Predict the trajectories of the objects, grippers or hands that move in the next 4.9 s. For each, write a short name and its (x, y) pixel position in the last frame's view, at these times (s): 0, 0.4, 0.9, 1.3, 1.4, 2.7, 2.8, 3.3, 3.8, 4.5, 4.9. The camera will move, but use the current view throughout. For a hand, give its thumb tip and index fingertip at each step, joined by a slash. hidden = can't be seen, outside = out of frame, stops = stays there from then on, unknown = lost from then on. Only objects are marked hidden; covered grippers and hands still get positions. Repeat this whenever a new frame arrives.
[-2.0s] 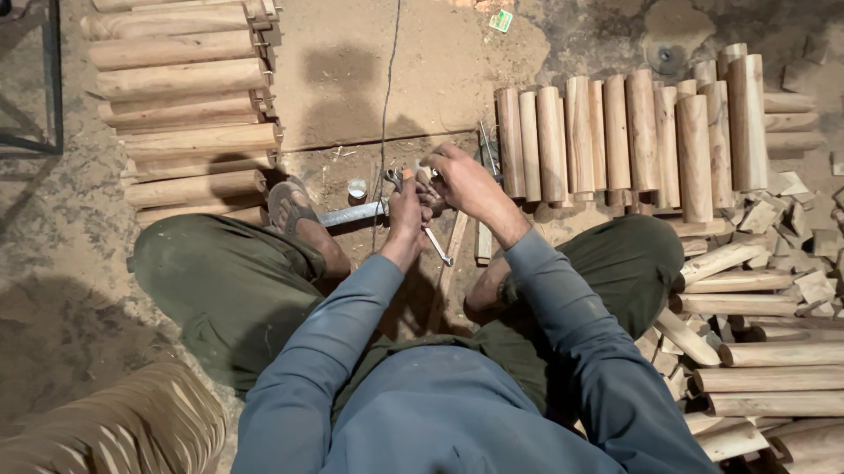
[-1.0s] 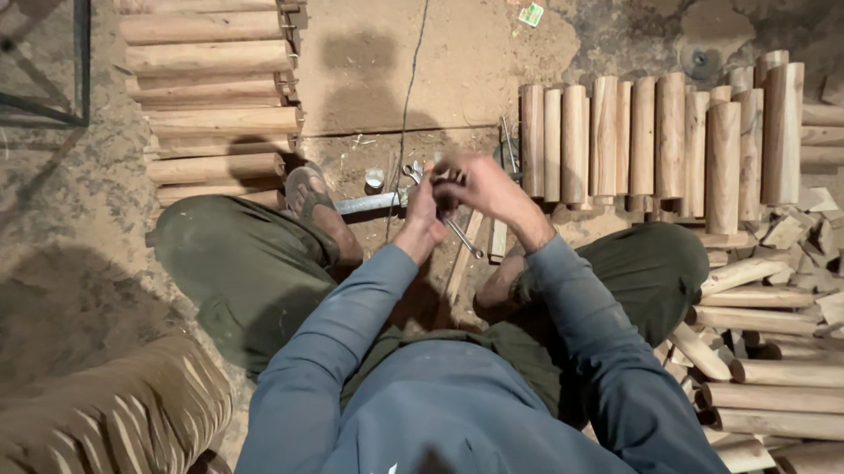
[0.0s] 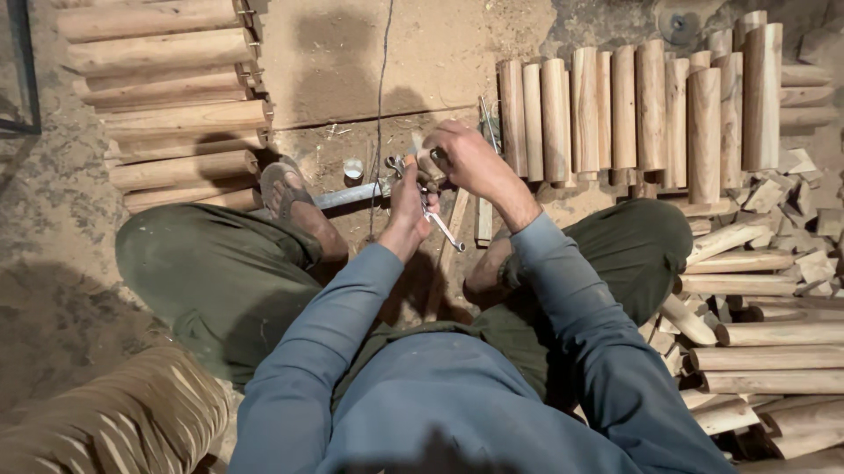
steel wrenches: (426, 205) (425, 208) (426, 209) (427, 207) (427, 207) (404, 134) (406, 141) (406, 130) (411, 130) (413, 137) (421, 129)
wooden cylinder with screw: (421, 147) (421, 147) (421, 147) (421, 147) (421, 147) hidden hidden hidden hidden hidden (439, 174)
thin metal clamp handle: (488, 124) (488, 124) (488, 124) (488, 124) (488, 124) (481, 117) (478, 118) (487, 135) (498, 181) (496, 145) hidden
left hand: (411, 162)/(425, 175) (412, 163)/(427, 175) (411, 162)/(426, 178) (412, 163)/(429, 174) (412, 163)/(430, 175) (422, 120)/(407, 128) (422, 126)/(408, 136) (422, 127)/(410, 127) (428, 128)/(418, 132) (427, 129)/(418, 132) (432, 123)/(424, 123)
right hand: (438, 165)/(428, 149) (436, 170)/(424, 154) (429, 161)/(438, 151) (434, 167)/(429, 146) (428, 162)/(437, 149) (476, 124)/(487, 118) (469, 116)/(481, 117) (504, 105)/(496, 123) (511, 179)/(515, 180) (501, 117)/(507, 125) (446, 204)/(459, 162)

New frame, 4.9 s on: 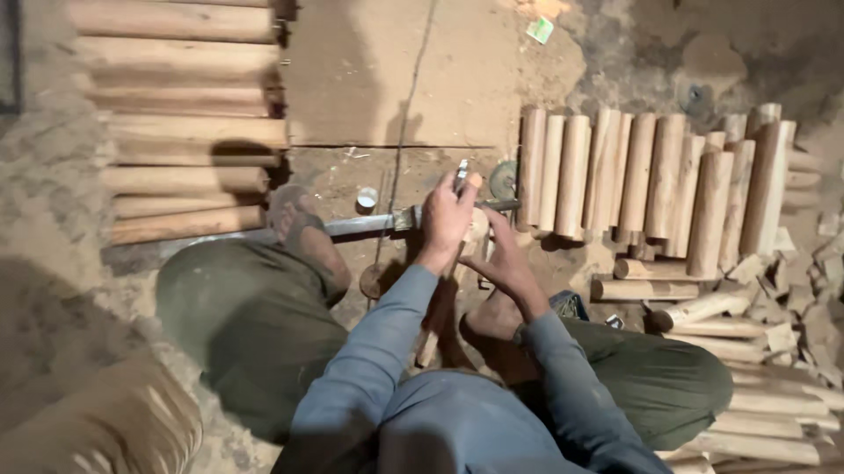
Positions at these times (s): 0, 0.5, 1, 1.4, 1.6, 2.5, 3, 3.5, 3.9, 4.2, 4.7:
steel wrenches: (460, 180) (401, 273) (405, 290) (375, 304) (366, 297) (382, 147) (428, 144) (457, 172) (432, 211) (429, 218) (421, 210)
wooden cylinder with screw: (472, 229) (404, 136) outside hidden hidden hidden hidden hidden hidden hidden hidden
wooden cylinder with drilled hole: (572, 175) (572, 175) (572, 175) (572, 175) (572, 175) (540, 205) (481, 230) (442, 230) (470, 228) (458, 232) (456, 217)
left hand: (475, 178)/(463, 174) (438, 314)/(433, 312) (423, 335)/(420, 338) (415, 332)/(411, 328) (406, 321)/(408, 318) (407, 158)/(379, 150) (430, 162)/(409, 144) (449, 192)/(431, 173) (471, 254)/(469, 204) (459, 248)/(459, 220) (450, 239)/(462, 202)
right hand: (470, 254)/(489, 213) (408, 133)/(429, 90) outside (542, 206)/(560, 205) (546, 213)/(582, 209) (557, 215)/(589, 207) (504, 232)/(532, 211) (453, 245)/(458, 206) (463, 244)/(469, 211) (502, 228)/(516, 216) (496, 238)/(511, 229)

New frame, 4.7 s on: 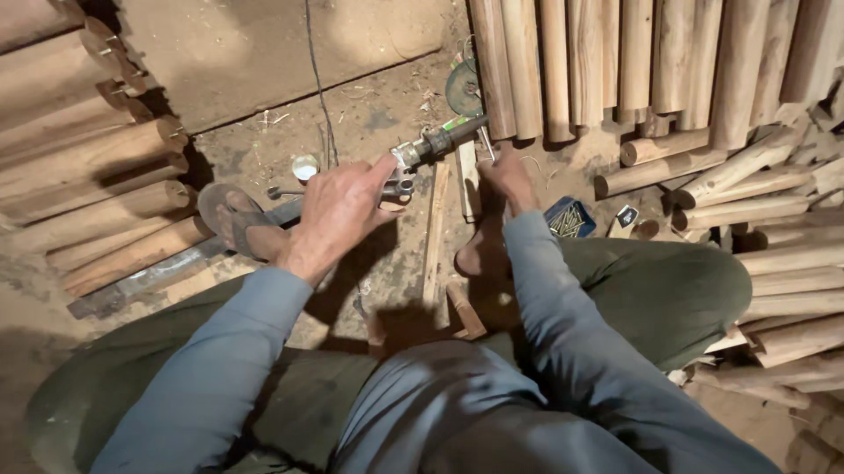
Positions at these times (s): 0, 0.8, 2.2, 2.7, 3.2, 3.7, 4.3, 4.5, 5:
steel wrenches: (343, 190) (351, 195) (376, 183) (379, 181) (382, 182) (381, 183) (390, 192) (385, 192) (330, 242)
wooden cylinder with drilled hole: (388, 188) (387, 194) (390, 189) (395, 186) (398, 196) (394, 193) (397, 166) (397, 198) (423, 213)
thin metal clamp handle: (487, 142) (484, 140) (499, 144) (470, 100) (495, 147) (489, 126) (494, 118) (496, 115) (500, 108)
left hand: (391, 212)/(391, 166) (395, 213)/(388, 167) (404, 217)/(386, 160) (401, 217)/(389, 162) (405, 226)/(388, 167) (403, 219)/(389, 163) (410, 225)/(396, 173) (407, 227)/(393, 173) (349, 212)/(351, 222)
right hand: (479, 159)/(496, 142) (479, 146)/(491, 127) (507, 146)/(505, 151) (485, 138)/(488, 127) (499, 163)/(504, 158) (500, 108)/(504, 115) (465, 74)/(471, 51) (460, 80)/(471, 52) (580, 214)/(579, 213)

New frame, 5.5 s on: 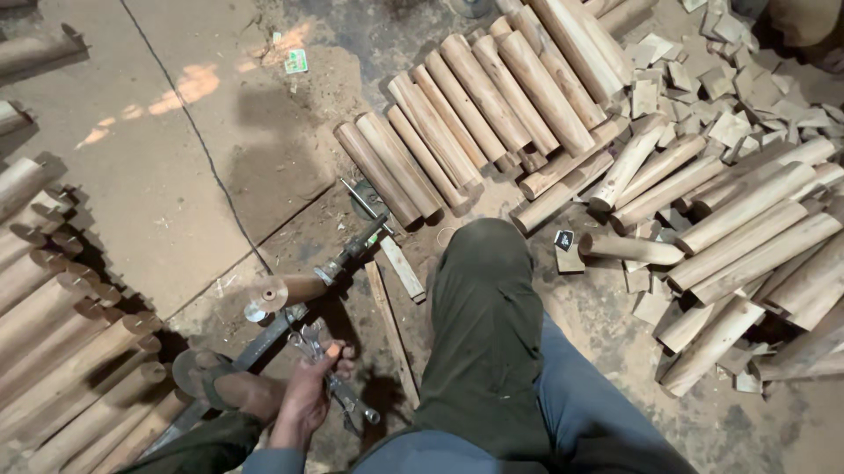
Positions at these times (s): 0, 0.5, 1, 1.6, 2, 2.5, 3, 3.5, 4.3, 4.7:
steel wrenches: (332, 375) (350, 365) (321, 369) (322, 396) (329, 377) (339, 371) (332, 377) (328, 375) (308, 358) (313, 354)
small threaded screw: hidden hidden (570, 181) (329, 379) (341, 340) (332, 366) (331, 348) (328, 344) (328, 384) (328, 378)
left hand: (333, 352)/(340, 348) (350, 336)/(359, 341) (305, 345)/(324, 339) (311, 370)/(324, 362) (308, 346)/(330, 342) (312, 339)/(327, 345) (314, 340)/(329, 345) (306, 339)/(324, 335) (298, 328)/(317, 327) (297, 328)/(317, 327)
right hand: (540, 217)/(543, 217) (578, 198)/(582, 197) (560, 192)/(565, 189) (342, 377)/(329, 374) (337, 351)/(324, 340) (335, 366)/(322, 366) (338, 357)/(334, 351) (337, 348)/(347, 347) (331, 399)/(324, 397) (331, 401)/(333, 402)

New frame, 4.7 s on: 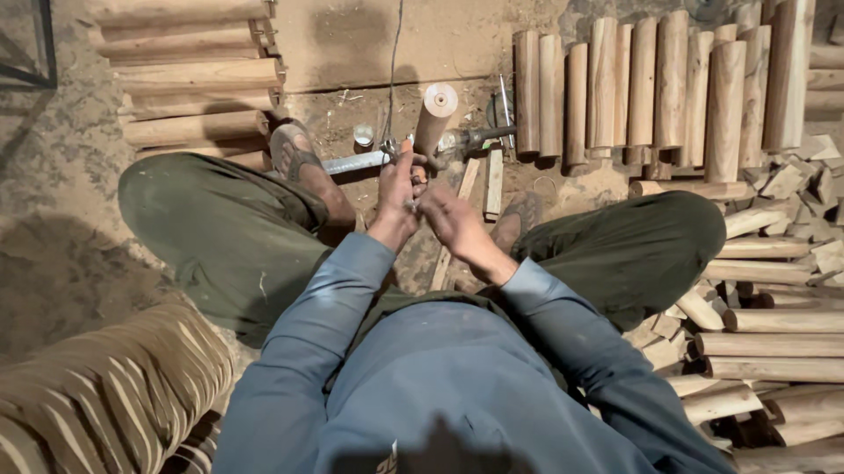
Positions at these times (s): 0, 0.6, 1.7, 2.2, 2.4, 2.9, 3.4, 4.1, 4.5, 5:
steel wrenches: (402, 182) (401, 182) (416, 178) (422, 187) (422, 184) (417, 173) (422, 178) (424, 181) (424, 192) (427, 199)
small threaded screw: (414, 201) (412, 205) (440, 168) (441, 169) (442, 171) (444, 171) (463, 152) (463, 156) (461, 159) (456, 172)
left hand: (406, 150)/(419, 162) (406, 148)/(421, 159) (429, 153)/(428, 146) (430, 157)/(429, 149) (431, 157)/(427, 147) (435, 157)/(431, 145) (420, 150)/(427, 130) (421, 150)/(426, 131) (443, 154)/(439, 151) (449, 166)/(439, 167)
right hand: (423, 211)/(420, 215) (427, 202)/(421, 197) (454, 180)/(449, 165) (456, 178)/(452, 169) (451, 172)/(456, 174) (447, 172)/(454, 176) (473, 156)/(468, 171) (478, 158)/(472, 171) (473, 162)/(468, 175) (454, 180)/(453, 169)

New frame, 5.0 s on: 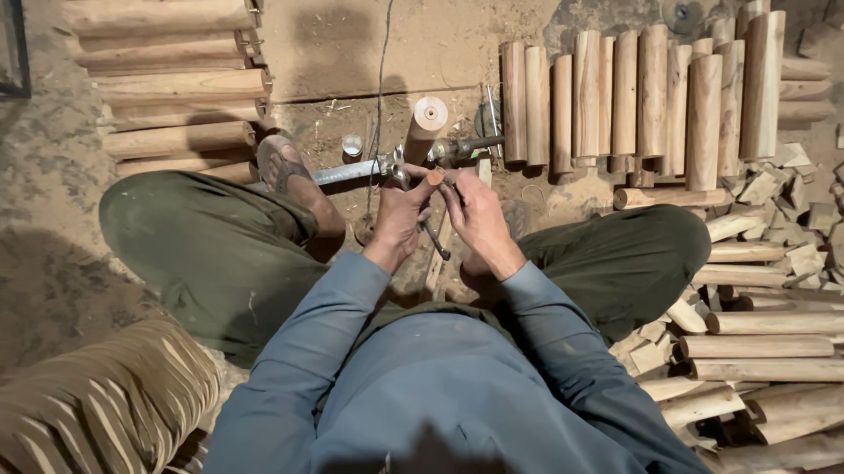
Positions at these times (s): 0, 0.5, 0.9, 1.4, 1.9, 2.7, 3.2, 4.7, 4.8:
steel wrenches: (415, 208) (414, 204) (338, 234) (350, 209) (363, 217) (364, 217) (366, 218) (351, 142) (371, 115)
small threaded screw: (444, 182) (418, 178) (402, 176) (355, 145) (357, 146) (360, 148) (373, 157) (457, 103) (451, 100)
left hand: (437, 175)/(427, 176) (446, 210)/(440, 202) (333, 196)/(339, 200) (369, 195)/(370, 198) (388, 201)/(384, 203) (391, 203)/(384, 202) (395, 205)/(389, 205) (390, 137)/(389, 134) (402, 121)/(401, 115)
right hand: (442, 189)/(442, 178) (455, 215)/(438, 209) (399, 177)/(391, 171) (360, 146)/(358, 141) (356, 154)/(354, 149) (368, 155)/(368, 149) (378, 156)/(378, 151) (470, 97)/(465, 88) (467, 97)/(463, 86)

